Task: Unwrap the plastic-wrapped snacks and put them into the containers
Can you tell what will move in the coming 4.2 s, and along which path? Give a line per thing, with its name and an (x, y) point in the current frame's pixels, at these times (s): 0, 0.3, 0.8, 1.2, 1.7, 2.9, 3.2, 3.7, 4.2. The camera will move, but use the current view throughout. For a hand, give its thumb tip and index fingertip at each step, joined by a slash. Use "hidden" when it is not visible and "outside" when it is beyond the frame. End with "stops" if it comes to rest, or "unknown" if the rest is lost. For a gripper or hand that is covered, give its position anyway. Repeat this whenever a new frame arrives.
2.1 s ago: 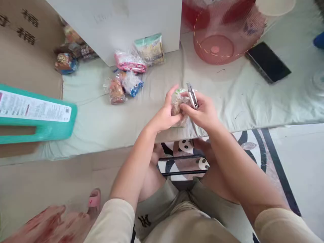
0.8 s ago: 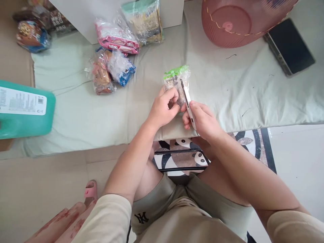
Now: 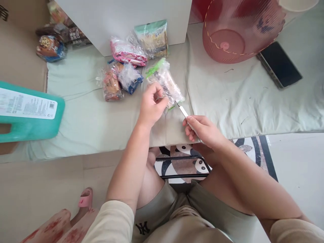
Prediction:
white utility knife: (185, 114) (195, 100) (219, 95) stops
green-edged cracker packets: (165, 82) (161, 89) (181, 107) (178, 101) (180, 106) (204, 100) (208, 104) (193, 105) (194, 111)
clear plastic wrap: (165, 82) (160, 86) (182, 103) (178, 97) (174, 117) (199, 98) (192, 103) (180, 101) (160, 94)
left hand: (169, 98)/(157, 98) (162, 99)/(143, 73) (183, 117)/(170, 90) (183, 99)/(173, 87) (178, 94)/(177, 91) (178, 107)/(176, 113) (177, 94)/(177, 100) (183, 81)/(186, 90) (136, 73)/(154, 85)
right hand: (182, 116)/(184, 128) (199, 107)/(196, 104) (200, 104)/(200, 98) (190, 115)/(186, 118) (190, 109)/(186, 102) (210, 92)/(208, 91) (221, 92)/(202, 94) (217, 93)/(189, 98) (218, 97)/(188, 100)

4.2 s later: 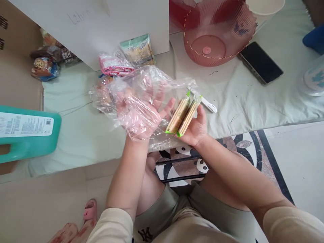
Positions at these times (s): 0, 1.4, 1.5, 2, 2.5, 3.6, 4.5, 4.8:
green-edged cracker packets: (183, 115) (206, 48) stops
clear plastic wrap: (144, 105) (149, 100) (152, 102) (172, 123) (175, 123) (180, 116) (177, 103) (179, 103)
left hand: (118, 89)/(137, 97) (140, 94)/(147, 95) (148, 98)/(153, 99) (152, 116)/(152, 113) (147, 104)/(145, 103) (149, 104)/(143, 105) (139, 103)/(134, 108) (135, 104)/(138, 112)

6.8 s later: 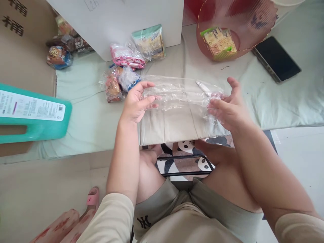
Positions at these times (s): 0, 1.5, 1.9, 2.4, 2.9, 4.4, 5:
clear plastic wrap: (182, 97) (213, 79) (214, 89) (202, 97) (186, 120) (189, 109) (199, 101)
left hand: (156, 97)/(152, 86) (182, 106)/(177, 106) (190, 104)/(191, 103) (181, 103)/(184, 105) (179, 103)/(182, 110) (177, 104)/(177, 104) (192, 98)/(186, 91)
right hand: (209, 100)/(224, 81) (230, 84)/(209, 87) (202, 109)/(198, 101) (201, 113)/(194, 109) (196, 118)/(192, 123) (208, 98)/(205, 103) (197, 103)/(202, 104)

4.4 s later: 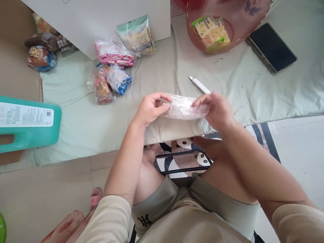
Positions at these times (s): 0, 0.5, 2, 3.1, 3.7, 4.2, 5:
clear plastic wrap: (182, 107) (192, 99) outside hidden hidden hidden hidden
yellow and mint-green snack packets: (136, 36) (136, 36) (136, 36) (137, 47) (186, 93) (176, 101) (170, 99)
clear plastic wrap: (135, 37) (135, 37) (135, 37) (134, 48) (186, 87) (170, 93) (169, 99)
left hand: (169, 103)/(170, 103) (183, 96)/(178, 89) (176, 67)/(180, 77) (128, 79)/(135, 87) (172, 85)/(169, 81) (164, 87)/(161, 93) (148, 90)/(139, 79)
right hand: (201, 95)/(198, 101) (190, 100)/(195, 102) outside (148, 52)/(142, 39) (183, 100)/(192, 90) (188, 108)/(186, 101) (190, 106)/(189, 95)

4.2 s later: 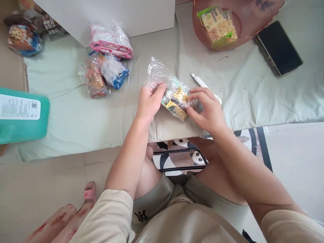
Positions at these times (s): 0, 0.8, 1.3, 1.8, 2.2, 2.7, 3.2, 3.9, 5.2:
white utility knife: (202, 84) (202, 84) (202, 84) (205, 90) (207, 84) (219, 85) (221, 87) (223, 90) (223, 90)
yellow and mint-green snack packets: (176, 100) (170, 97) (169, 98) (170, 98) (179, 96) (187, 97) (185, 97) (185, 96) (182, 99)
clear plastic wrap: (170, 91) (169, 97) (167, 97) (169, 96) (182, 94) (189, 96) (187, 98) (186, 98) (175, 105)
left hand: (164, 84)/(161, 90) (147, 86)/(137, 72) (147, 82)/(136, 76) (157, 92)/(140, 71) (170, 91)/(168, 90) (175, 100)/(177, 92) (162, 89)/(159, 80) (161, 90)/(159, 81) (151, 112)/(150, 103)
right hand: (188, 108)/(187, 100) (191, 106)/(190, 95) (195, 104)/(193, 104) (207, 99)/(207, 95) (205, 98)/(208, 94) (215, 82)/(215, 89) (221, 93)/(223, 90) (225, 93)/(222, 91) (206, 92)/(205, 85)

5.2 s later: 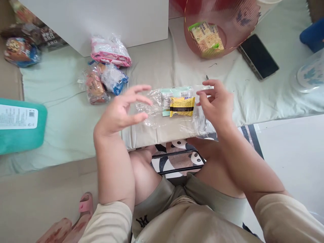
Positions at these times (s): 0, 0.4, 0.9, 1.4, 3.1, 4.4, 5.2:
yellow and mint-green snack packets: (179, 103) (179, 103) (181, 103) (188, 97) (221, 27) stops
clear plastic wrap: (173, 108) (167, 111) (165, 103) (166, 106) (168, 106) (175, 100) (178, 110)
left hand: (152, 116)/(151, 107) (154, 107)/(156, 94) (142, 80)/(147, 88) (141, 82)/(144, 89) (145, 78)/(148, 87) (136, 85)/(137, 89) (134, 100)/(142, 101)
right hand: (201, 95)/(199, 89) (181, 114)/(180, 97) (182, 114)/(183, 91) (186, 108)/(196, 95) unknown

